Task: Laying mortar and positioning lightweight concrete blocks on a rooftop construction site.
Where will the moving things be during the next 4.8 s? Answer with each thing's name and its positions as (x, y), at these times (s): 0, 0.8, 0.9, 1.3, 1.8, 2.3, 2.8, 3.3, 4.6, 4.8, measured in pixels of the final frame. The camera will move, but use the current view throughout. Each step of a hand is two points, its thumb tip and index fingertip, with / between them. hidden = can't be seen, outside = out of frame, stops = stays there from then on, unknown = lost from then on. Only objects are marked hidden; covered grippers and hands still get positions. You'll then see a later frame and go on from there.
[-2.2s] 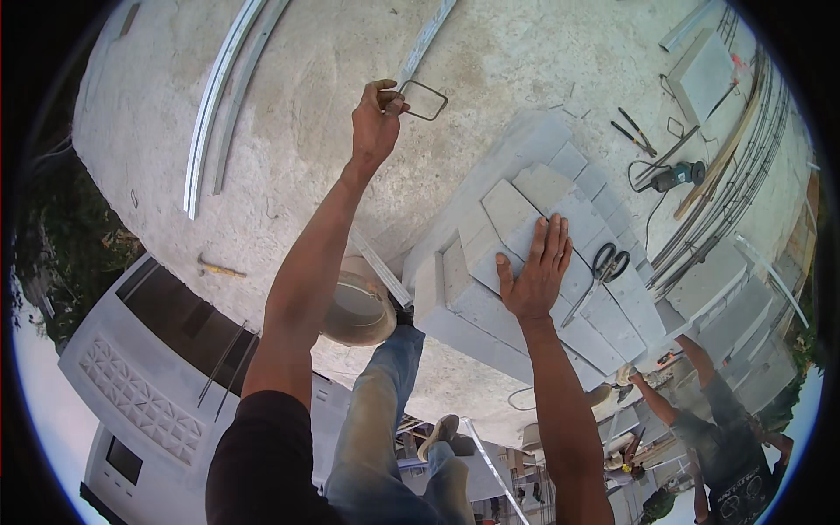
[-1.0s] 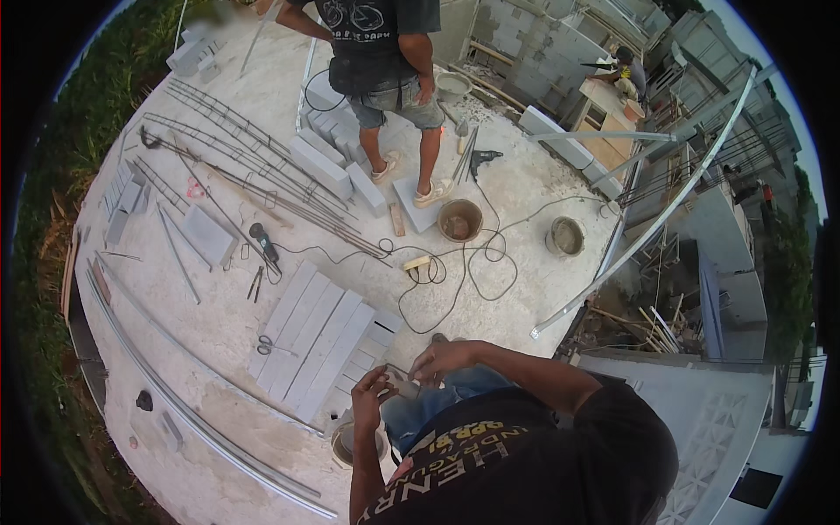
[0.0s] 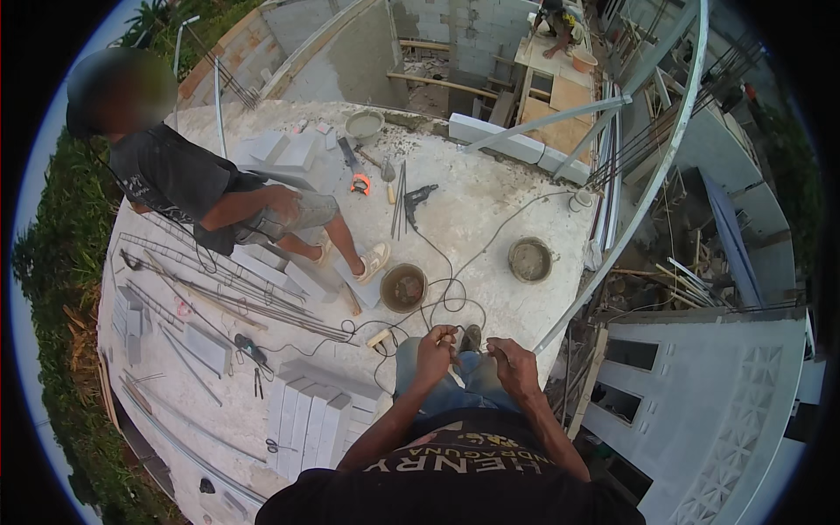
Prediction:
rectangular steel wire stirrup: (469, 352) (438, 177) (440, 152) (443, 104) (463, 93) (437, 123) (429, 130) stops
left hand: (450, 335)/(456, 330) (429, 171)/(433, 173) (433, 148)/(436, 150) (425, 116)/(426, 122) (472, 164)/(471, 175) (428, 173)/(422, 179) (423, 170)/(415, 178) (419, 172)/(412, 177) (421, 170)/(414, 172) (422, 166)/(415, 170)
right hand: (493, 347)/(492, 341) (446, 178)/(457, 167) (440, 156)/(454, 147) (444, 108)/(455, 102) (459, 97)/(470, 95) (439, 127)/(444, 119) (431, 135)/(435, 127) stops

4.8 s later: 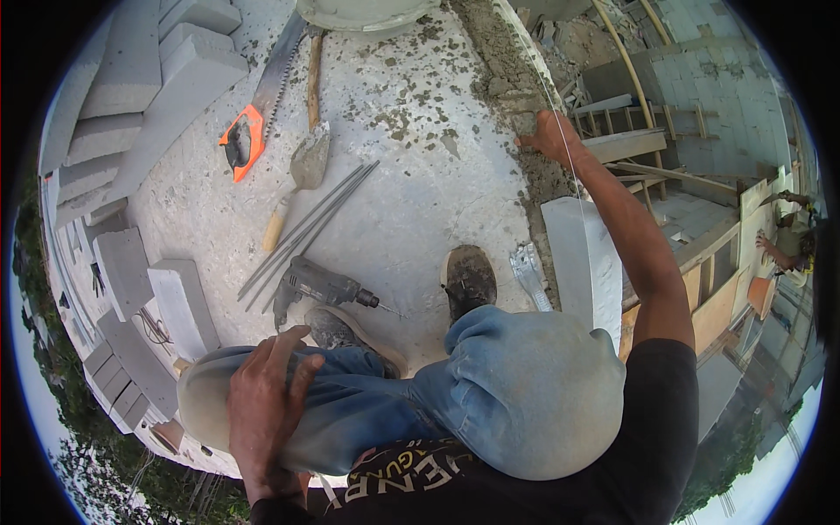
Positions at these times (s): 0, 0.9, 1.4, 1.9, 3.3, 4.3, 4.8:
rectangular steel wire stirrup: (526, 123) (524, 124) (526, 124) (524, 112) (522, 112) (643, 67) (402, 215)
right hand: (522, 143)/(546, 135) (520, 144)/(544, 133) (519, 143)/(544, 134) (516, 130)/(543, 122) (513, 128)/(542, 122) (630, 102)/(624, 84) (412, 234)/(423, 215)

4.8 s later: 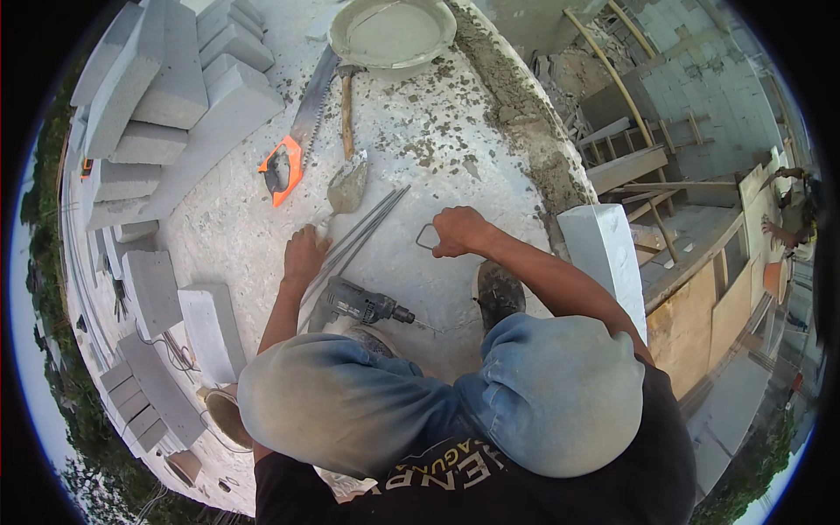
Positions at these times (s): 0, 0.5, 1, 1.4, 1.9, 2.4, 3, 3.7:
rectangular steel wire stirrup: (432, 238) (432, 246) (430, 248) (430, 248) (430, 248) (428, 245) (460, 255) (560, 132)
wooden-handled mortar trowel: (341, 199) (384, 127) (483, 114) (489, 117) (500, 127) (525, 168) (491, 131) (366, 151)
left hand: (328, 241)/(312, 233) (355, 168)/(330, 156) (472, 145)/(451, 131) (473, 145)/(461, 131) (479, 164)/(471, 153) (498, 208)/(495, 197) (456, 169)/(446, 152) (350, 192)/(336, 185)
right hand: (442, 254)/(451, 237) (432, 257)/(444, 238) (433, 253)/(442, 236) (434, 253)/(442, 237) (436, 250)/(443, 235) (438, 246)/(439, 233) (475, 241)/(478, 237) (557, 129)/(566, 130)

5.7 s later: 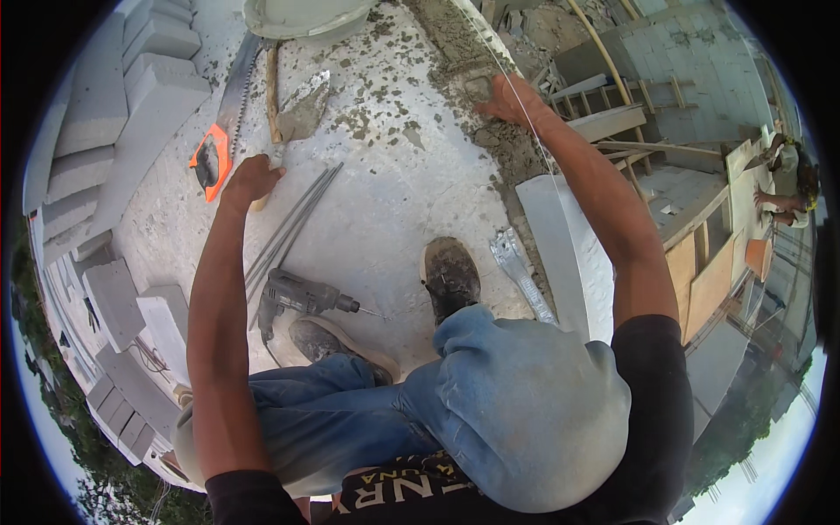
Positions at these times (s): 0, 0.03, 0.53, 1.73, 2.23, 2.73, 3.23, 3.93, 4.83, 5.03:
right hand: (505, 103)/(480, 103) (500, 102)/(477, 102) (473, 109)/(480, 90) (478, 107)/(496, 94) (476, 106)/(492, 97) (476, 107)/(498, 94) (478, 108)/(499, 93) (484, 105)/(488, 94) (472, 109)/(495, 93) (488, 102)/(493, 94)

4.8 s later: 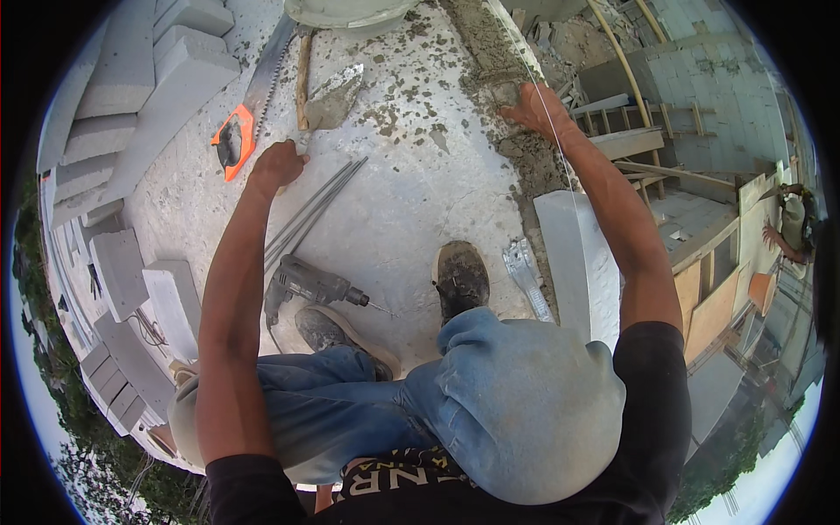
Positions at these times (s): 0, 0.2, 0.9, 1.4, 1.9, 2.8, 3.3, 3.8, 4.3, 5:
rectangular steel wire stirrup: (505, 96) (521, 94) (535, 100) (614, 63) (506, 95) (507, 94) (505, 92) (505, 91) (504, 90) (543, 80)
dark gray corded drill: (312, 283) (312, 283) (312, 283) (318, 283) (328, 276) (322, 232) (311, 210) (329, 202) (356, 217) (498, 301)
left hand: (306, 157)/(289, 155) (315, 152)/(297, 149) (298, 229)/(278, 217) (296, 304)/(280, 271) (304, 295)/(286, 271) (247, 230)/(206, 195) (222, 218)/(179, 185) (228, 211)/(186, 178) (212, 208)/(175, 170) (212, 174)/(165, 135)
right hand: (505, 118)/(529, 105) (521, 113)/(526, 106) (537, 99)/(548, 93) (614, 56)/(616, 57) (504, 108)/(522, 98) (500, 110)/(529, 106) (499, 104)/(527, 101) (497, 104)/(523, 100) (498, 102)/(524, 99) (529, 82)/(553, 81)

